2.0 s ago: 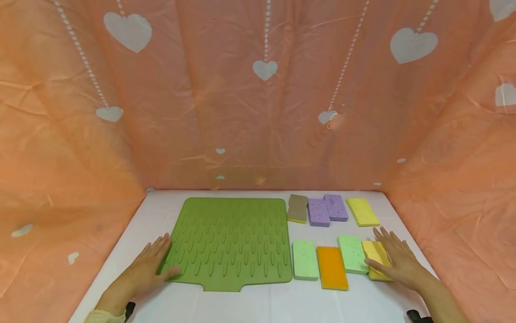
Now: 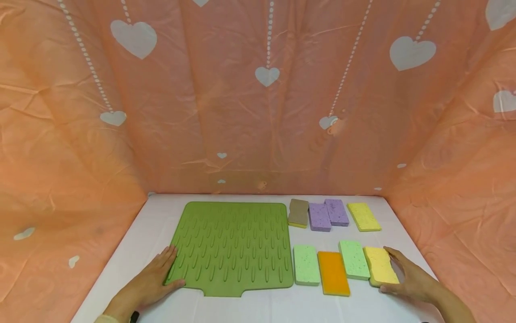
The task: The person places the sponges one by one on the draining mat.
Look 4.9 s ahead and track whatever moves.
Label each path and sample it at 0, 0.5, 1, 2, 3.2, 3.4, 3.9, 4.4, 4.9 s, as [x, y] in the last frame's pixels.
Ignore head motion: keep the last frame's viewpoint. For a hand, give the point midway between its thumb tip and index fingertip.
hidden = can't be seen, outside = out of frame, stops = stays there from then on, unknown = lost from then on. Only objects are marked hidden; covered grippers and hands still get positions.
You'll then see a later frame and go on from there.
yellow wavy sponge: [381, 266] [385, 265] [373, 253] [320, 232] [280, 220] [277, 219] [261, 218] [243, 216] [233, 214]
right hand: [380, 269] [384, 268] [372, 256] [320, 233] [281, 220] [276, 220] [260, 219] [242, 216] [231, 214]

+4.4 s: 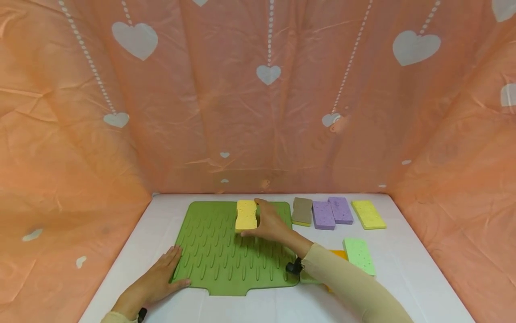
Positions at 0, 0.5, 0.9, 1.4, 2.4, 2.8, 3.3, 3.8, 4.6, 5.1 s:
yellow wavy sponge: [246, 215] [236, 213] [229, 214] [217, 210] [208, 210] stops
right hand: [245, 215] [235, 214] [227, 214] [214, 210] [206, 211] [206, 211] [210, 211] [221, 208] [254, 207] [279, 212]

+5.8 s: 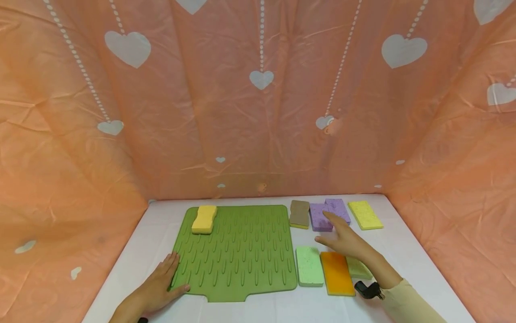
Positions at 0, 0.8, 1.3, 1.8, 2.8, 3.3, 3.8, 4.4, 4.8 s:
light green sponge: [359, 268] [359, 268] [359, 268] [359, 268] [357, 256] [355, 247] [351, 239] [325, 229] [310, 223]
right hand: [317, 225] [349, 247] [357, 257] [358, 260] [359, 257] [357, 249] [353, 241] [328, 230] [314, 225]

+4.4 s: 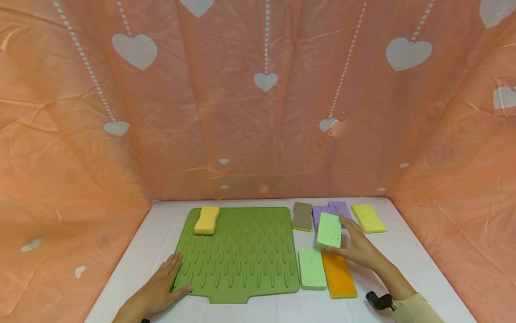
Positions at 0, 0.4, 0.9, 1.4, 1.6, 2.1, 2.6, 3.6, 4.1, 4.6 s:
light green sponge: [329, 231] [314, 225] [301, 218] [287, 212] [282, 211] [268, 207] [254, 210] [238, 217] [234, 219] [230, 221]
right hand: [331, 233] [317, 227] [304, 219] [289, 212] [284, 212] [270, 208] [255, 210] [238, 216] unknown

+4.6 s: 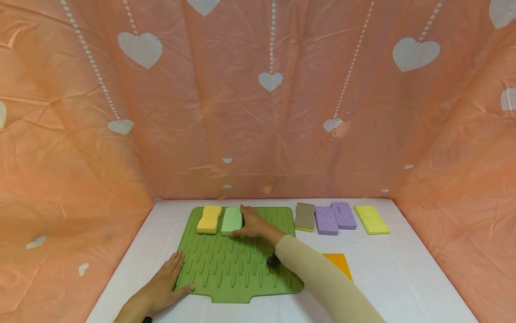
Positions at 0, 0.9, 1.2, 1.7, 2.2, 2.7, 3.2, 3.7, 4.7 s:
right hand: [232, 219] [233, 219] [236, 219] [243, 218] [251, 219] [266, 217] [284, 219] [308, 222] [346, 218]

